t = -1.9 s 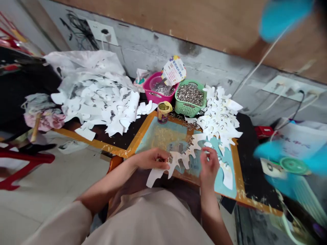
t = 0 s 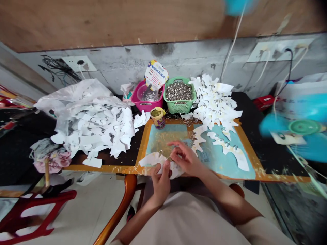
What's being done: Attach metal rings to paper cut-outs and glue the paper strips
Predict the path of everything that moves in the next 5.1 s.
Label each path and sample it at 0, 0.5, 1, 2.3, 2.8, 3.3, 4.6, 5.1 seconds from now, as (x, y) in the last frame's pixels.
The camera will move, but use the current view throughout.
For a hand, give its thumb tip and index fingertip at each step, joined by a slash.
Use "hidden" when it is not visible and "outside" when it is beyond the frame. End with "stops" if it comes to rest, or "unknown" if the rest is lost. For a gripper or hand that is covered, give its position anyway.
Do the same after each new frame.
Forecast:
white notched paper cut-out: (162, 162) (162, 160) (173, 159) (175, 165) (171, 163) (213, 93) hidden hidden
white notched paper cut-out: (197, 138) (197, 138) (197, 138) (197, 138) (197, 138) (197, 138) (172, 158) (174, 159)
right hand: (171, 157)/(167, 148) (176, 161)/(177, 166) (180, 164)/(175, 156) (174, 155)/(179, 164) (179, 160)/(175, 156) (208, 94)/(209, 91) (183, 165)/(176, 156) (183, 165)/(174, 154)

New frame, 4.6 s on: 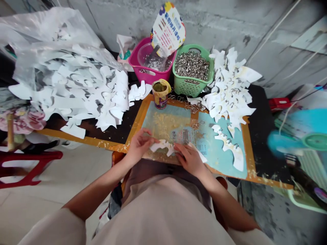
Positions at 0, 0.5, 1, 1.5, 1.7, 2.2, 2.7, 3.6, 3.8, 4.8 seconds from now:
white notched paper cut-out: (171, 148) (174, 149) (172, 150) (174, 146) (172, 146) (173, 146) (163, 148) (154, 147) (153, 146) (161, 141)
left hand: (157, 144)/(155, 139) (165, 146)/(168, 148) (170, 147)/(173, 149) (164, 145)/(168, 149) (161, 151)/(168, 151) (160, 154)/(167, 150) (153, 151)/(163, 148) (156, 156)/(164, 149) (157, 156)/(164, 149) (151, 152)/(162, 146)
right hand: (178, 154)/(173, 143) (178, 154)/(171, 142) (178, 155)/(173, 141) (176, 152)/(173, 146) (173, 156)/(171, 154) (180, 148)/(178, 141) (171, 149)/(167, 141) (169, 146)/(169, 141) (168, 147)/(166, 141) (168, 153)/(161, 145)

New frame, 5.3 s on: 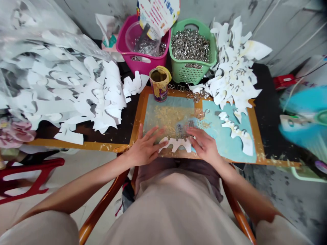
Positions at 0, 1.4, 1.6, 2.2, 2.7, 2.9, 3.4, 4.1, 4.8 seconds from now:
white notched paper cut-out: (176, 144) (188, 142) (188, 142) (191, 140) (195, 146) (206, 153) (206, 159) (202, 158) (271, 13)
left hand: (158, 149)/(168, 144) (183, 148)/(189, 141) (182, 149)/(190, 141) (188, 147)/(189, 140) (192, 139)/(187, 142) (214, 148)/(196, 154) (198, 153)/(193, 160) (187, 153)/(195, 154) (245, 28)/(230, 43)
right hand: (191, 141)/(184, 136) (197, 144)/(197, 129) (198, 141)/(195, 127) (200, 138)/(197, 128) (201, 137)/(200, 134) (219, 160)/(226, 157) (228, 131)/(207, 150) (243, 164)/(221, 160) (259, 140)/(245, 140)

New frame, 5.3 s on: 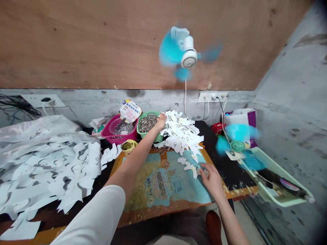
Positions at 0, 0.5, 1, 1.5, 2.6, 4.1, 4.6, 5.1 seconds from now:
white notched paper cut-out: (168, 119) (159, 131) stops
white notched paper cut-out: (192, 167) (191, 167) (191, 167) (190, 166) (199, 170) (199, 170) (192, 174) (184, 178)
left hand: (166, 115)/(165, 116) (157, 124)/(153, 110) (157, 128)/(151, 119) (176, 158)/(176, 156) (197, 215)/(201, 187) unknown
right hand: (201, 169)/(201, 167) (200, 171)/(198, 170) (201, 169)/(199, 167) (194, 168)/(192, 167) (225, 179)/(224, 183) (249, 182)/(270, 181) (251, 184)/(264, 180) (261, 223)/(258, 221)

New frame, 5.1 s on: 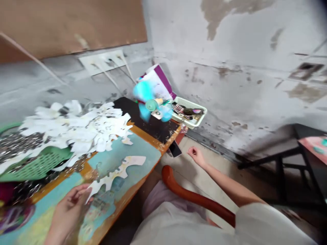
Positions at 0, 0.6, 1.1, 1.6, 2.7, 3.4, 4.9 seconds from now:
white notched paper cut-out: (117, 175) (98, 206) (97, 206) (99, 205) (67, 244) (74, 240) outside
left hand: (97, 187)/(91, 186) (63, 234)/(62, 234) (65, 232)/(65, 231) (65, 235)/(63, 231) outside/(59, 243) (65, 240)/(73, 240) outside/(67, 241)
right hand: (186, 151)/(186, 150) (176, 136)/(175, 130) (171, 130)/(173, 124) unknown

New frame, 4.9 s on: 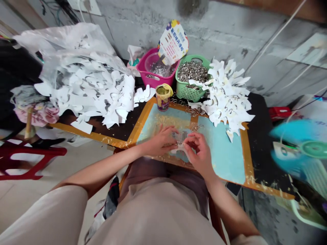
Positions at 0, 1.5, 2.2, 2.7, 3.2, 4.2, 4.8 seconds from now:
white notched paper cut-out: (179, 148) (183, 171) (188, 165) (185, 162) (181, 158) (172, 155) (171, 155)
left hand: (177, 148)/(176, 146) (192, 169)/(185, 169) (188, 149)/(182, 158) (182, 155)/(178, 157) (180, 150)/(176, 148) (171, 154)/(173, 153) (170, 154)/(174, 153)
right hand: (187, 145)/(189, 137) (196, 160)/(195, 134) (196, 154)/(195, 130) (213, 145)/(213, 125) (183, 152)/(179, 144) (179, 152)/(177, 151) (178, 151)/(176, 142)

